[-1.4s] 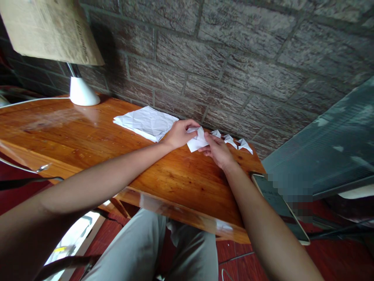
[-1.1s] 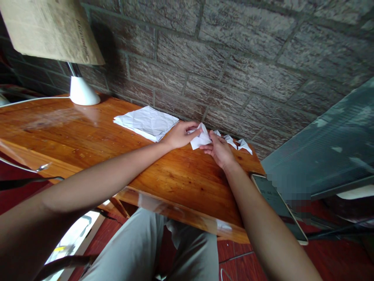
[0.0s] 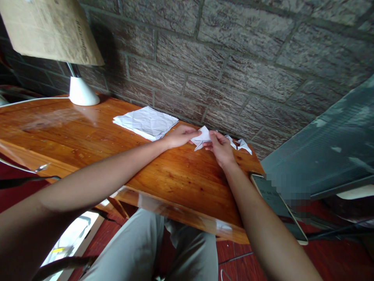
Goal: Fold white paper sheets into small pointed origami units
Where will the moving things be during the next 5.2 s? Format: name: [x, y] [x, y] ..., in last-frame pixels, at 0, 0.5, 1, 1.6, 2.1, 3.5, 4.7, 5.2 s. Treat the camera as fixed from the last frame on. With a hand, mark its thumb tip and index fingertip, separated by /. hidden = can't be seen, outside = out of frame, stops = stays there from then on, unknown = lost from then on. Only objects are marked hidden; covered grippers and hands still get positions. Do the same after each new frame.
left hand: [203, 133]/[201, 139] [202, 137]/[201, 134] [203, 138]/[202, 140] [201, 135]/[203, 136] [203, 135]/[201, 134] [200, 125]/[198, 131] [201, 147]/[208, 126] [201, 136]/[202, 130]
right hand: [208, 130]/[206, 133] [206, 132]/[204, 132] [202, 135]/[202, 134] [199, 139]/[203, 134] [207, 131]/[207, 139] [195, 142]/[197, 147] [209, 132]/[212, 128] [204, 137]/[205, 133]

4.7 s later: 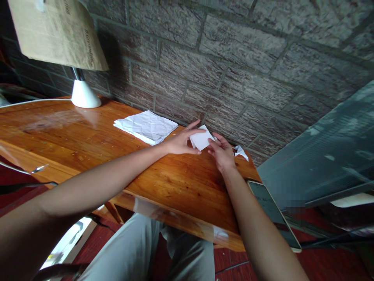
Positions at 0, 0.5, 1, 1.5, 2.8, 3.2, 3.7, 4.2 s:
left hand: [200, 151]/[206, 131] [200, 141]/[201, 135] [198, 133]/[199, 128] [199, 135]/[200, 132] [199, 127]/[201, 132] [199, 140]/[198, 138] [198, 133]/[198, 134] [197, 135]/[199, 136]
right hand: [207, 137]/[210, 133] [202, 141]/[204, 137] [201, 141]/[204, 134] [202, 139]/[204, 139] [205, 139]/[208, 137] [205, 139]/[210, 137] [203, 141]/[210, 129] [200, 144]/[203, 135]

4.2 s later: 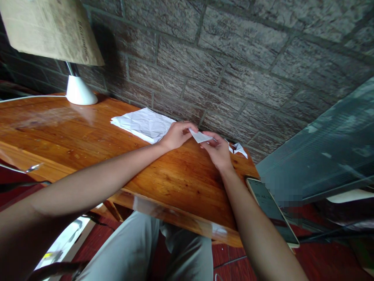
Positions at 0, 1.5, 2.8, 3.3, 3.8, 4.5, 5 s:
folded white origami paper: [200, 137] [196, 141] [193, 140] [193, 140] [194, 139] stops
right hand: [200, 142]/[202, 134] [199, 140]/[201, 139] [195, 141]/[194, 141] [196, 142]/[202, 136] [196, 142]/[202, 133] [197, 141]/[200, 134] [198, 141]/[199, 138]

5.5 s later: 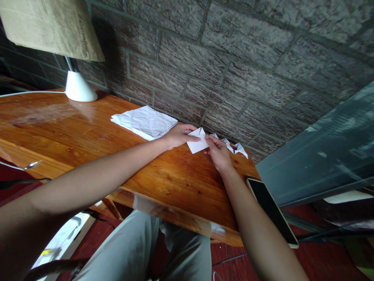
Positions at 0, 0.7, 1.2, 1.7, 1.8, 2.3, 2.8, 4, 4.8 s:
left hand: [202, 140]/[201, 133] [204, 141]/[203, 136] [203, 143]/[202, 137] [203, 141]/[203, 137] [203, 141]/[203, 137] [203, 143]/[204, 139] [204, 143]/[206, 138] [203, 135]/[202, 131] [202, 132]/[202, 132]
right hand: [204, 135]/[200, 137] [204, 137]/[200, 136] [205, 138]/[199, 138] [205, 137]/[200, 135] [205, 137]/[200, 137] [204, 139]/[200, 142] [205, 135]/[204, 146] [208, 133]/[205, 141] [200, 138]/[200, 147]

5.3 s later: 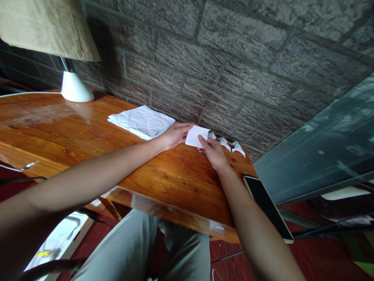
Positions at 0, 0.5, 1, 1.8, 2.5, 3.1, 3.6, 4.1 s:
folded white origami paper: [197, 137] [197, 135] [196, 137] [197, 136] [198, 134] [203, 132] stops
left hand: [196, 124]/[198, 126] [196, 123]/[196, 130] [199, 132]/[199, 131] [195, 131]/[195, 128] [192, 129]/[196, 127] [200, 133]/[199, 129] [202, 138]/[199, 132] [201, 138]/[200, 133]
right hand: [198, 134]/[198, 145] [203, 132]/[198, 142] [200, 134]/[200, 145] [202, 136]/[207, 132] [195, 140]/[198, 134] [207, 130]/[205, 134] stops

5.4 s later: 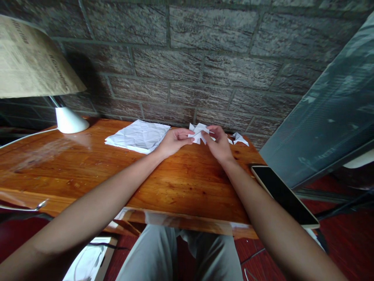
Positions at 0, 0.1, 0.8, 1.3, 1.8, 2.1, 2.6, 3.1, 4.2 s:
folded white origami paper: [198, 133] [198, 136] [196, 135] [195, 134] [192, 137] stops
left hand: [197, 141]/[195, 134] [196, 143]/[195, 135] [191, 131]/[191, 125] [188, 126]/[190, 121] [187, 127]/[188, 123] [187, 130]/[188, 126] [190, 131]/[191, 130] [190, 131]/[190, 130] [189, 127]/[187, 130]
right hand: [202, 131]/[206, 128] [201, 131]/[207, 124] [199, 134]/[201, 130] [198, 135]/[200, 132] [194, 137]/[193, 133] [191, 141]/[190, 134] stops

